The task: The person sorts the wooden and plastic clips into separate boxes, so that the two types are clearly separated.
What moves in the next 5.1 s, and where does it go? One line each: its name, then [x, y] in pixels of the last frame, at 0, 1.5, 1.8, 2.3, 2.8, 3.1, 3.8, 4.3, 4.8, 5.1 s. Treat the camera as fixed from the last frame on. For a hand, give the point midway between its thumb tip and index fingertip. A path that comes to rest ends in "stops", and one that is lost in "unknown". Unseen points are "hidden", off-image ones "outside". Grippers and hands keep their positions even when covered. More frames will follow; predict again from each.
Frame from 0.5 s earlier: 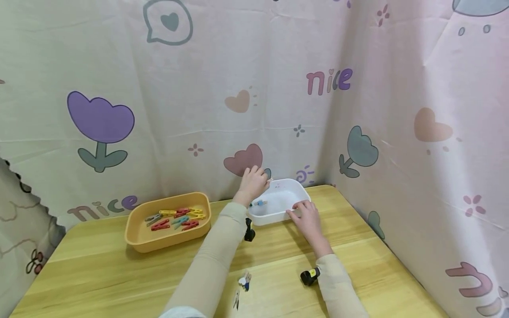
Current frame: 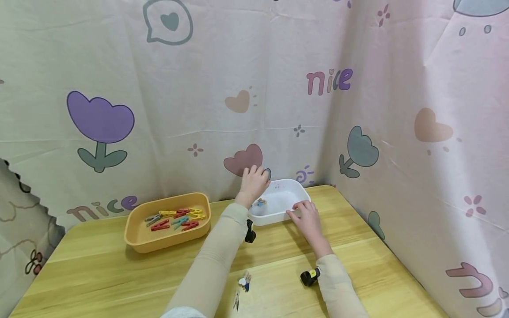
wooden clip with green decoration: [236, 300] [236, 300] [236, 300] [236, 300] [236, 300] [235, 301] [239, 301] [244, 290] [250, 257] [251, 240]
left hand: [262, 181] [244, 211] [241, 226] [235, 259] [231, 289] [231, 296] [230, 298] [235, 287] [239, 259] [241, 242]

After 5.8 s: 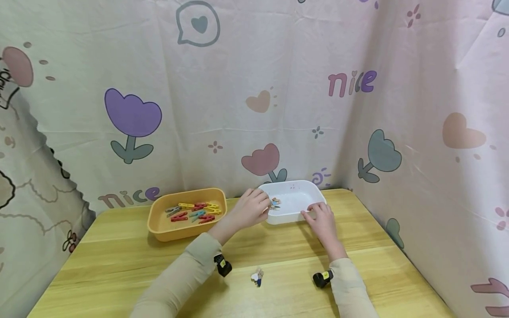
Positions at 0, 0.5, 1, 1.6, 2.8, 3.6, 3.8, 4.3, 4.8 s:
wooden clip with green decoration: [274, 207] [274, 198] [273, 195] [274, 209] stops
left hand: [263, 208] [264, 202] [264, 198] [263, 197] [252, 227] [249, 267] [250, 274] [254, 278] [257, 275]

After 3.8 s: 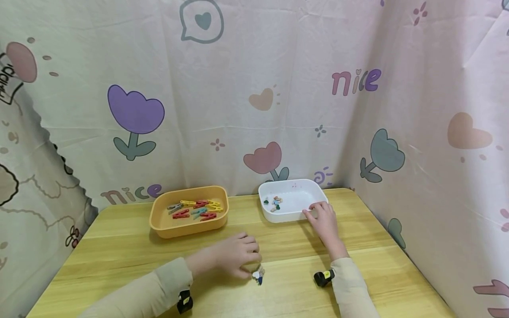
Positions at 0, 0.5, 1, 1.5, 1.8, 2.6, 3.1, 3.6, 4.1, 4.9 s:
wooden clip with white decoration: [256, 275] [257, 274] [260, 272] [265, 259] [269, 246] [278, 214] [284, 202] [287, 191] [290, 189] [289, 206]
left hand: [251, 272] [255, 276] [258, 274] [264, 260] [267, 246] [275, 219] [283, 206] [286, 194] [288, 193] [289, 189]

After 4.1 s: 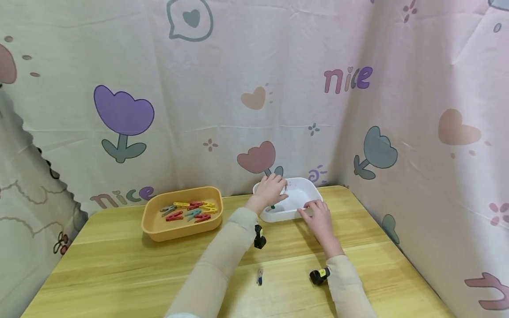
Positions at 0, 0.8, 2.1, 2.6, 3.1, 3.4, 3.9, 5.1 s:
wooden clip with white decoration: [284, 188] [283, 206] stops
wooden clip with dark blue decoration: [260, 277] [260, 277] [260, 277] [260, 277] [260, 277] [260, 278] [262, 277] [273, 231]
left hand: [283, 193] [283, 188] [266, 218] [261, 240] [258, 265] [256, 273] [256, 274] [265, 230]

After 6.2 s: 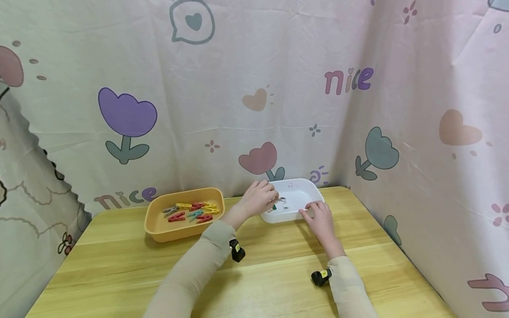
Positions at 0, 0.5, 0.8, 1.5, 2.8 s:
wooden clip with dark blue decoration: [281, 200] [285, 194] [288, 190] [294, 187] [292, 205]
left hand: [272, 201] [276, 195] [280, 193] [286, 188] [273, 189]

